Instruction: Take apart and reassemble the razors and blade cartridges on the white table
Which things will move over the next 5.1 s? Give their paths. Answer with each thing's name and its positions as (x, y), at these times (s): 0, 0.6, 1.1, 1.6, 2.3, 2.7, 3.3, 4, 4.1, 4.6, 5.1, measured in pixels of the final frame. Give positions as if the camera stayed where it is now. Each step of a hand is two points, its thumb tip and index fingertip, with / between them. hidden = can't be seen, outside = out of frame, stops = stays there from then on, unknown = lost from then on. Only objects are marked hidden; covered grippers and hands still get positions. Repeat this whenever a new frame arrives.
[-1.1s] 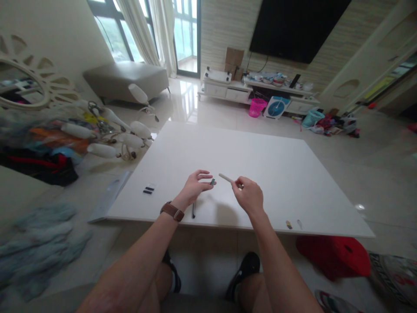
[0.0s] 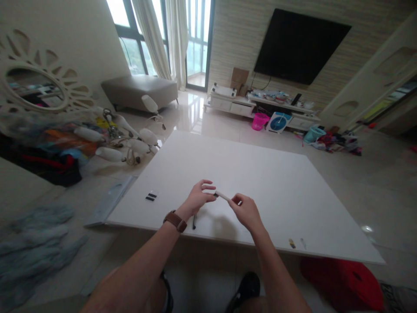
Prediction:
razor with grey blade cartridge: (215, 194) (216, 193) (216, 193) (216, 193) (216, 192) (215, 193) (206, 180) (215, 188) (215, 189) (221, 193) (220, 192)
beige toothbrush with dark bristles: (227, 199) (228, 198) (228, 195) (233, 193) (233, 192) (228, 197) (262, 188) (249, 186) (234, 187) (236, 186) (231, 196)
left hand: (218, 198)/(213, 185) (217, 198)/(213, 185) (217, 197)/(213, 184) (218, 197)/(214, 185) (218, 196)/(213, 184) (218, 196)/(213, 184) (210, 186)/(206, 176) (217, 191)/(217, 187) (218, 189)/(217, 186) (226, 200)/(220, 192) (225, 207)/(223, 195)
right hand: (232, 199)/(233, 204) (231, 198)/(233, 204) (231, 197)/(233, 202) (235, 196)/(236, 200) (234, 196)/(235, 200) (232, 198)/(233, 202) (251, 184)/(248, 184) (240, 190)/(241, 185) (234, 192)/(233, 189) (237, 188)/(234, 185) (225, 199)/(225, 204)

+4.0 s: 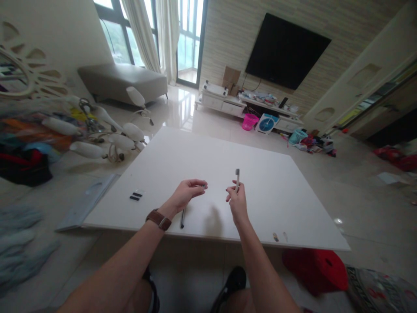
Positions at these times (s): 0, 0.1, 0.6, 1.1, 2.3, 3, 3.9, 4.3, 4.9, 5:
beige toothbrush with dark bristles: (237, 184) (223, 185) (225, 184) (220, 194) (218, 191) (220, 189) (223, 188) (223, 186) (219, 191) (216, 191)
left hand: (206, 189)/(206, 185) (207, 188)/(206, 184) (215, 198)/(209, 190) (214, 205)/(212, 193) (209, 187)/(207, 184) (208, 187)/(207, 185) (207, 187)/(202, 182) (207, 187)/(200, 183) (205, 185)/(197, 182) (204, 184)/(196, 181)
right hand: (229, 188)/(230, 183) (223, 190)/(222, 187) (226, 186)/(223, 183) (214, 197)/(214, 202) (223, 188)/(221, 195) (221, 189)/(220, 197) stops

